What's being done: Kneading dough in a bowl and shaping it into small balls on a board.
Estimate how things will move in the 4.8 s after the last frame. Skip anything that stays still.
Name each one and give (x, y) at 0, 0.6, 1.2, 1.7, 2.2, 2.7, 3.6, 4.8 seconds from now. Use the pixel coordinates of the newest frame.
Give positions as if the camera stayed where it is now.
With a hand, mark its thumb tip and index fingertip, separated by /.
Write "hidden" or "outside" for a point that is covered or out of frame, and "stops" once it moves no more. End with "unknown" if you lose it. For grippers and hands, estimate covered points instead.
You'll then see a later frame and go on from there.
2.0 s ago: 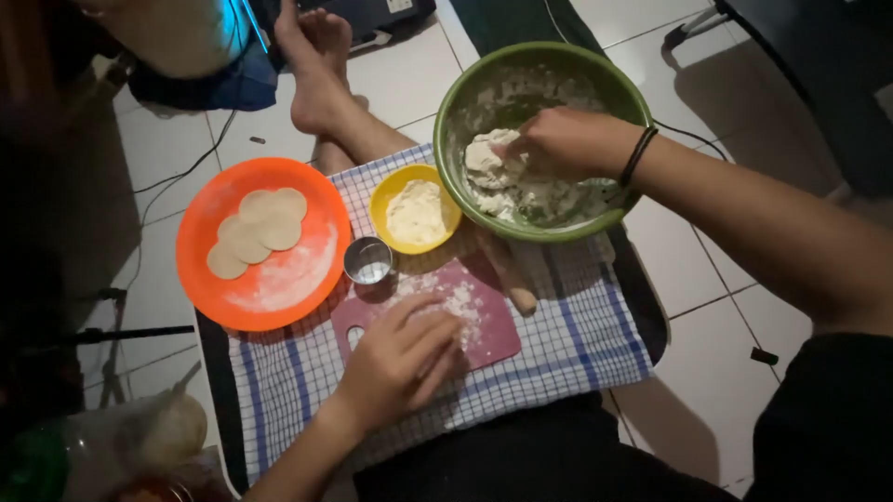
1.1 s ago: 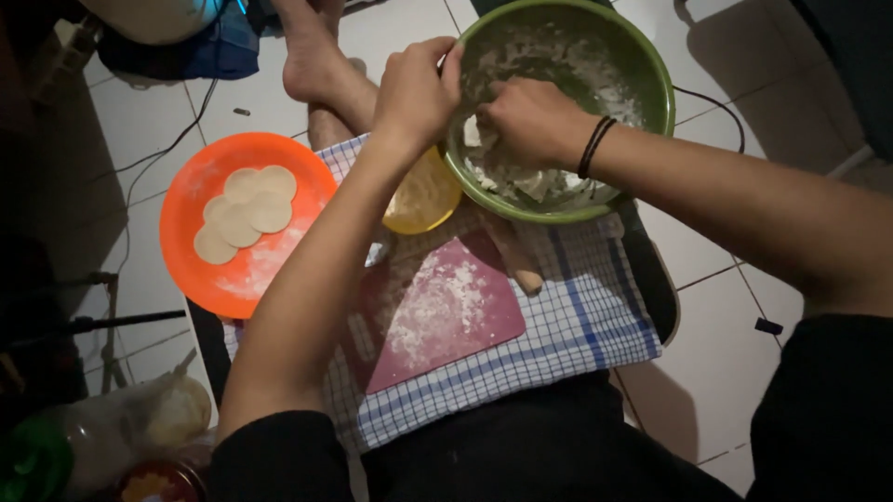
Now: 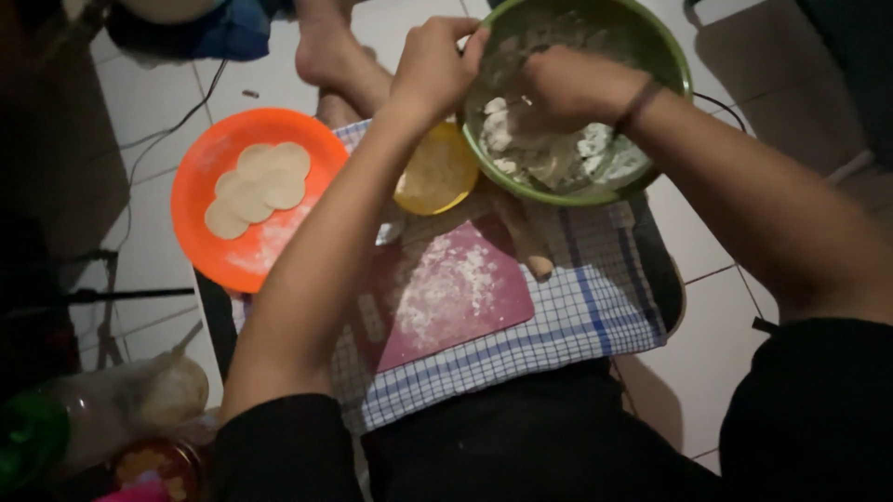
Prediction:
large lump of dough: (522, 128) (530, 121) (530, 121) (530, 121) (530, 121) (511, 121) (504, 120) (586, 110)
left hand: (480, 35)/(482, 31) (400, 111)/(402, 112) (385, 129)/(392, 128) (447, 64)/(440, 47) (458, 57)/(462, 39) (458, 58)/(465, 41) (459, 56)/(469, 37) (460, 60)/(470, 48)
right hand: (530, 125)/(528, 115) (412, 195)/(425, 184) (408, 191)/(413, 179) (524, 72)/(525, 53) (576, 53)/(561, 49) (532, 129)/(528, 95) (510, 143)/(524, 124) (601, 153)/(555, 77)

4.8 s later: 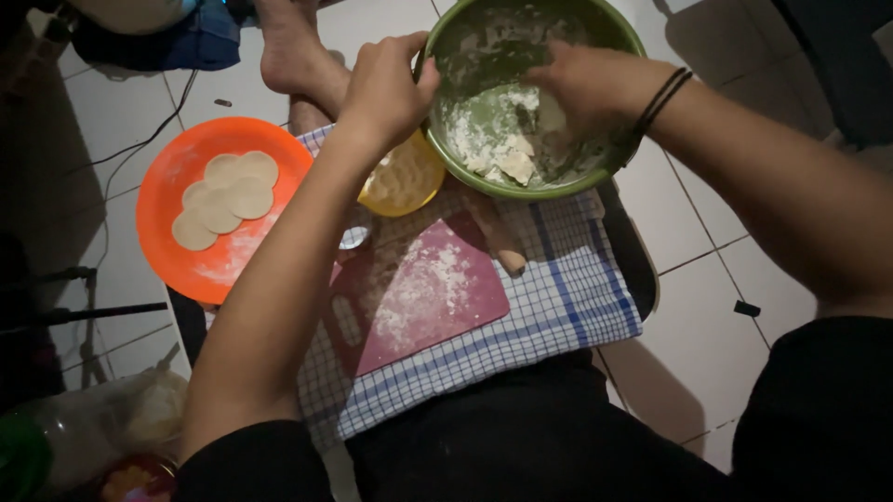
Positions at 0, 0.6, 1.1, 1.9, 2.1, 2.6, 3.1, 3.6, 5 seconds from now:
large lump of dough: (555, 112) (492, 106) (486, 108) (484, 110) (484, 111) (486, 114) (487, 112) (496, 102) (496, 127)
right hand: (573, 153)/(524, 79) (515, 156)/(467, 95) (507, 112)/(480, 98) (507, 109)/(491, 98) (508, 101)/(505, 105) (522, 141)/(507, 121) (520, 143)/(528, 109) (547, 144)/(525, 136) (526, 100)/(521, 93)

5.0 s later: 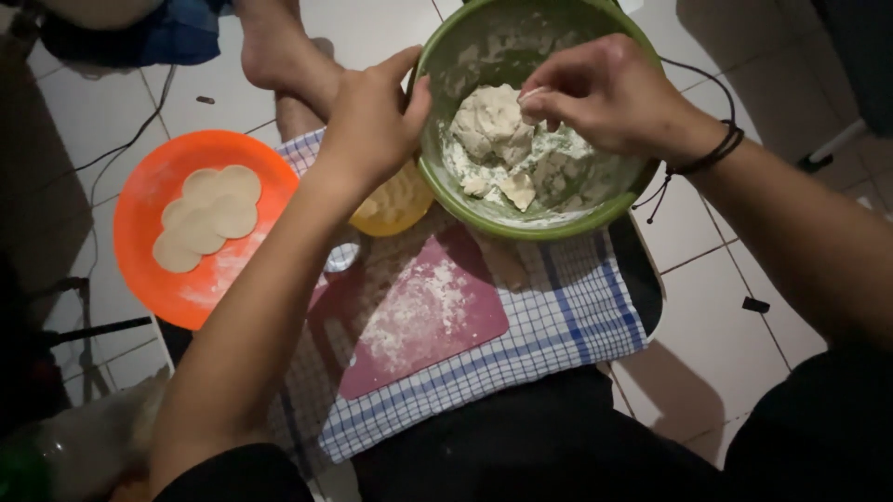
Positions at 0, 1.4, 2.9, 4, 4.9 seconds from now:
small dough ball: (530, 98) (513, 116) (517, 121) (520, 117) (522, 125)
left hand: (419, 86)/(425, 59) (507, 129)/(508, 117) (505, 124)/(511, 116) (510, 118)/(515, 110) (524, 138)/(520, 121)
right hand: (528, 112)/(523, 104) (505, 137)/(511, 127) (506, 144)/(511, 161) (510, 146)/(501, 156) (512, 155)/(535, 172)

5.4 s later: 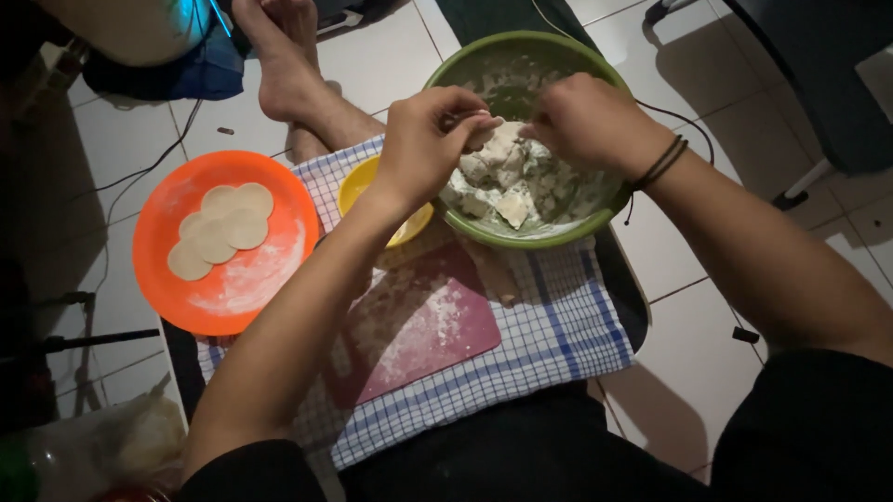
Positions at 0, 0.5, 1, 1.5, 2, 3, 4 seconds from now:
right hand: (529, 133)/(546, 132) (506, 179)/(540, 171) (527, 171)/(533, 176) (526, 163)/(536, 152) (529, 156)/(533, 166) (543, 158)/(535, 150) (545, 128)/(539, 111)

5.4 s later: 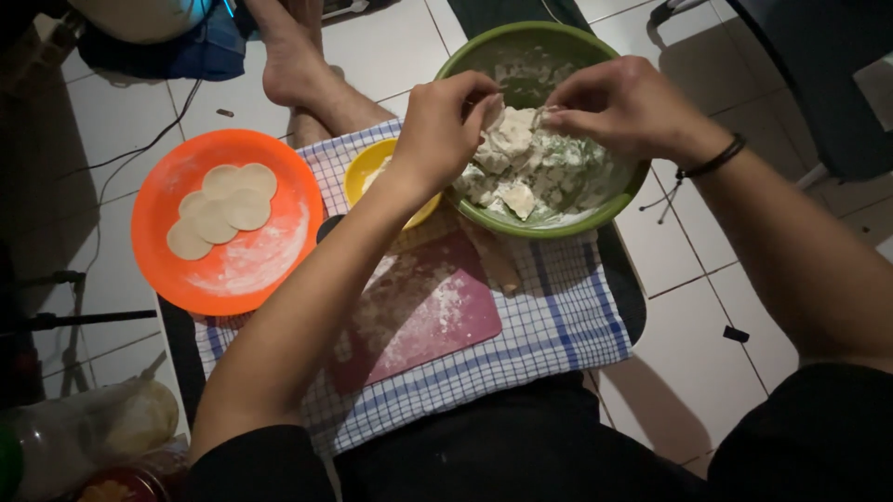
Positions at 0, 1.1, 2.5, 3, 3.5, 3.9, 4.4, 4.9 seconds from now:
small dough ball: hidden hidden hidden (525, 105) (540, 117) (484, 237) (411, 301) (412, 292)
left hand: (489, 104)/(496, 91) (493, 110)/(499, 98) (492, 101)/(498, 92) (504, 112)/(515, 82) (532, 151)/(537, 110) (480, 273)/(487, 242) (422, 310)/(409, 280) (433, 314)/(430, 288)
right hand: (555, 128)/(553, 110) (560, 149)/(521, 102) (560, 161)/(521, 131) (538, 131)/(537, 107) (532, 139)/(544, 86) (479, 247)/(478, 225) (427, 302)/(417, 289) (526, 320)/(523, 310)

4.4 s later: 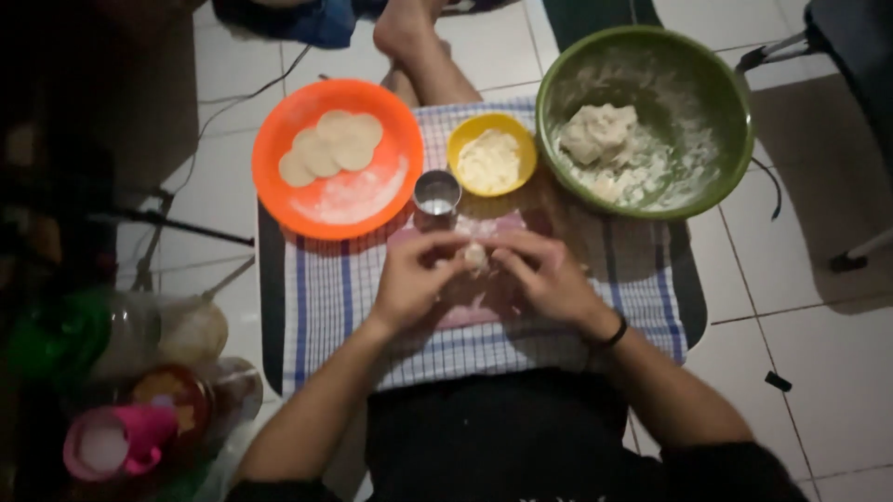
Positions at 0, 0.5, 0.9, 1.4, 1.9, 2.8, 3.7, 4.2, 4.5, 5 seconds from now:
small dough ball: (474, 257) (475, 250) (476, 254) (469, 248) (449, 250) (455, 236) (454, 243) (509, 275) (505, 278) (508, 262)
left hand: (481, 268)/(474, 239) (491, 274)/(491, 250) (491, 274)/(491, 251) (484, 269)/(484, 248) (451, 243)/(450, 230) (458, 237)/(462, 221) (448, 256)/(435, 223) (242, 252)/(246, 267) (249, 257)/(254, 277) (244, 267)/(251, 284)
right hand: (491, 257)/(483, 245) (579, 292)/(578, 280) (575, 298)/(575, 291) (552, 294)/(553, 286) (436, 289)/(438, 227) (453, 248)/(451, 227) (463, 245)/(458, 234) (507, 278)/(499, 260) (512, 278)/(503, 267) (514, 264)/(504, 250)

